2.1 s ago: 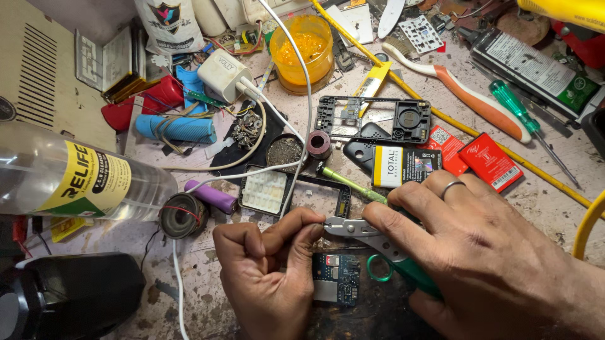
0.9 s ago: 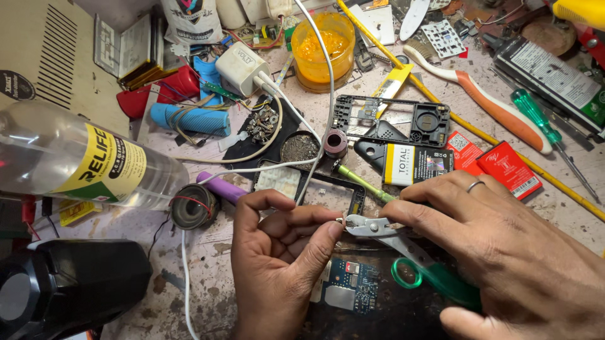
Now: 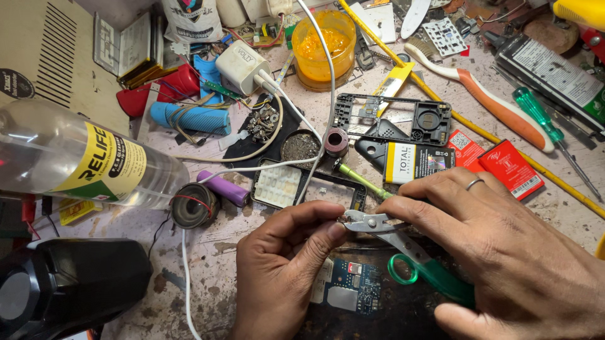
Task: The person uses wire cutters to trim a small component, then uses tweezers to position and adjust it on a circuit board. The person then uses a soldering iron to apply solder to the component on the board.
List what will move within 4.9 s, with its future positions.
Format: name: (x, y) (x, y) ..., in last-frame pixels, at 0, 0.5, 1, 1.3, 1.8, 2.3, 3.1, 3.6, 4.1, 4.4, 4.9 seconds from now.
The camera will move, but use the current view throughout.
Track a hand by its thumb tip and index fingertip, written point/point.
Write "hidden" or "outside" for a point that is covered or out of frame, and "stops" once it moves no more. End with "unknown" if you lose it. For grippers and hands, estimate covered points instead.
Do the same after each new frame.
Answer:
green-handled wire cutters: (406, 246) (407, 246) (405, 244) (404, 248) (404, 253) (406, 255) (407, 256) (408, 262) stops
tiny metal component: (342, 219) (342, 221) (344, 220) (343, 222) (342, 228) (344, 233) (347, 237) (349, 242) stops
left hand: (338, 232)/(336, 209) (337, 231)/(337, 211) (337, 231)/(320, 199) (335, 231)/(304, 196) (336, 235)/(299, 200) (338, 240)/(299, 207) (340, 242)/(298, 213) (340, 247)/(303, 214) stops
right hand: (449, 312)/(393, 203) (446, 312)/(388, 203) (445, 314)/(389, 203) (443, 312)/(388, 206) (446, 306)/(387, 211) (442, 305)/(392, 214) (445, 303)/(394, 213) (427, 286)/(395, 214) (446, 302)/(395, 220) (448, 305)/(396, 222) (444, 301)/(396, 221)

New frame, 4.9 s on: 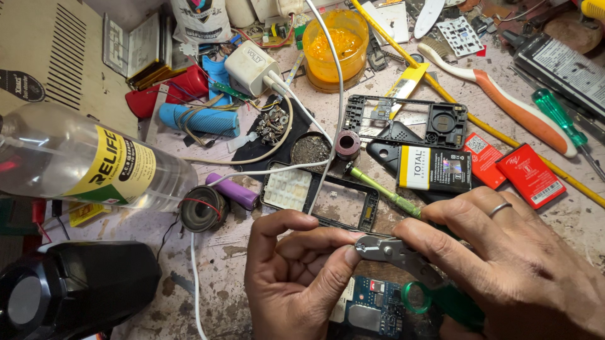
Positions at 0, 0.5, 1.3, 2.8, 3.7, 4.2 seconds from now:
green-handled wire cutters: (419, 267) (438, 242) (422, 264) (418, 270) (415, 276) (425, 267)
left hand: (349, 250)/(310, 218) (360, 249)/(351, 233) (361, 253)/(350, 232) (359, 257)/(296, 228) (358, 254)/(295, 238) (363, 256)/(305, 241)
right hand: (455, 307)/(406, 224) (439, 309)/(419, 192) (449, 308)/(398, 216) (445, 314)/(399, 225) (450, 298)/(406, 231) (450, 296)/(408, 218)

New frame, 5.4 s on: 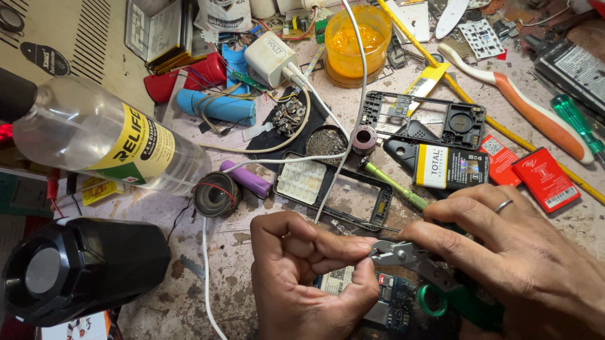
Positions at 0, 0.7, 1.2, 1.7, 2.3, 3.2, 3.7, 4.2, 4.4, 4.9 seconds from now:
green-handled wire cutters: (433, 272) (427, 281) (423, 284) (424, 286) (426, 287) (427, 290) (426, 290) (425, 287) (430, 280) (438, 271)
left hand: (369, 260)/(314, 231) (372, 256)/(306, 238) (370, 262)/(304, 243) (373, 261)/(310, 247) (371, 267)/(314, 239) (376, 267)/(325, 258) (378, 262)/(329, 261) (383, 264)/(337, 262) (378, 257)/(325, 233) (377, 251)/(327, 212)
right hand: (463, 323)/(415, 226) (456, 328)/(415, 237) (456, 299)/(410, 240) (459, 289)/(411, 245) (459, 334)/(411, 247) (455, 335)/(409, 252) (460, 324)/(409, 252) (463, 312)/(407, 247) (464, 320)/(410, 243) (469, 323)/(418, 229)

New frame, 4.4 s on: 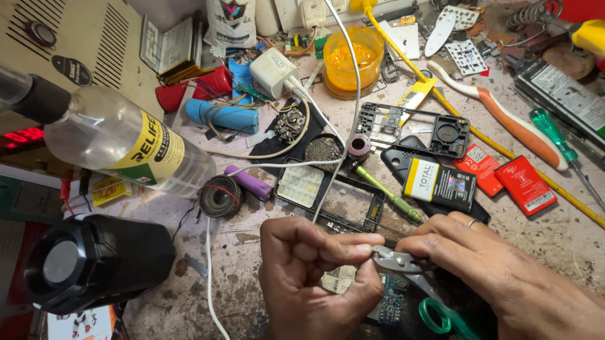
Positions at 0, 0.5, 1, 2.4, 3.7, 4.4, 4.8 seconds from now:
green-handled wire cutters: (423, 283) (431, 275) (429, 276) (469, 215) (498, 188) stops
tiny metal component: (374, 253) (376, 248) (376, 254) (391, 272) (416, 297) hidden hidden
dark metal tweezers: (373, 229) (373, 229) (373, 229) (373, 229) (373, 229) (373, 229) (461, 199)
left hand: (373, 261)/(322, 236) (372, 255)/(325, 217) (368, 258)/(329, 206) (386, 281)/(351, 220) (412, 307)/(356, 260) (380, 281)/(367, 219) (370, 263)/(369, 235)
right hand: (457, 325)/(405, 249) (462, 328)/(412, 236) (471, 335)/(415, 236) (443, 268)/(436, 197) (441, 309)/(429, 288) (430, 268)/(426, 230) (467, 221)/(456, 209)

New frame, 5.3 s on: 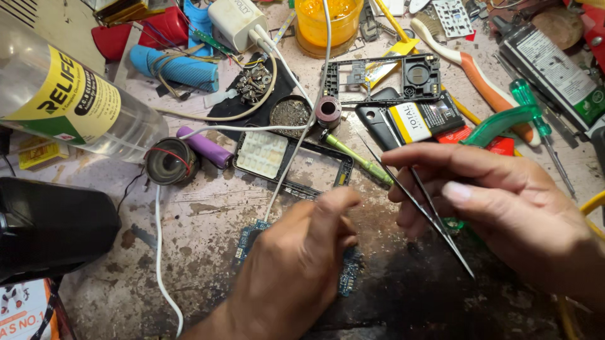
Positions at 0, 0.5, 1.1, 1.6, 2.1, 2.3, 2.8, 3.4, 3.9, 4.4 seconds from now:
tiny metal component: hidden (362, 233) (367, 238) (371, 241) (376, 244) (376, 245) (373, 240) (367, 234) stops
dark metal tweezers: (425, 208) (447, 151) (470, 207) (460, 195) (455, 214) (458, 216) (463, 211) (448, 203) (446, 198) (436, 200)
left hand: (349, 228)/(354, 190) (349, 242)/(348, 227) (359, 246)/(362, 228) (360, 252)/(368, 232) (365, 256)/(374, 236) (367, 257)/(371, 240) (364, 253)/(368, 234) (357, 242)/(360, 228) stops
right hand: (452, 192)/(401, 159) (442, 185)/(419, 177) (409, 233)/(396, 197) (409, 236)/(399, 225) (414, 252)/(408, 233) (413, 256)/(408, 237) (408, 242)/(400, 227) (390, 234)/(388, 219) (389, 231)/(387, 215) (383, 233)/(386, 217)

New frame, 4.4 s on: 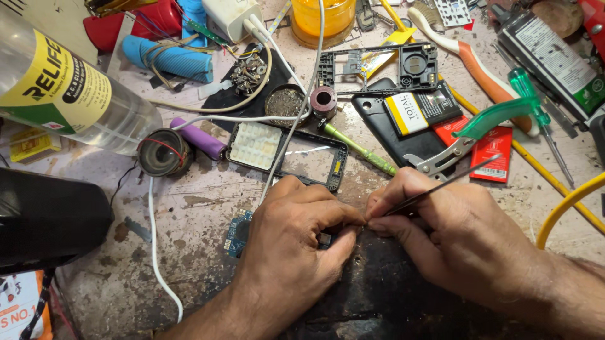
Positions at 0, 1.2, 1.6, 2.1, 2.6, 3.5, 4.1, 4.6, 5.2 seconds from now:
tiny metal component: (363, 227) (364, 225) (364, 227) (361, 224) (360, 225) (364, 225) (361, 225) (358, 227) (370, 213)
dark metal tweezers: (433, 191) (430, 167) (432, 170) (428, 172) (436, 162) (439, 178) (441, 164) (444, 157) (394, 180)
left hand: (352, 233)/(359, 222) (354, 233)/(361, 221) (354, 233)/(362, 219) (352, 229)/(362, 217) (348, 231)/(354, 221) (352, 230)/(360, 222) (349, 231)/(356, 220) (349, 233)/(350, 226) (361, 221)/(353, 210)
right hand: (381, 227)/(384, 210) (387, 214)/(383, 205) (385, 217)/(384, 203) (377, 218)/(380, 206) (392, 213)/(387, 202) (384, 221)/(385, 205) (391, 219)/(382, 205) (394, 221)/(387, 201) (380, 218)/(377, 211)

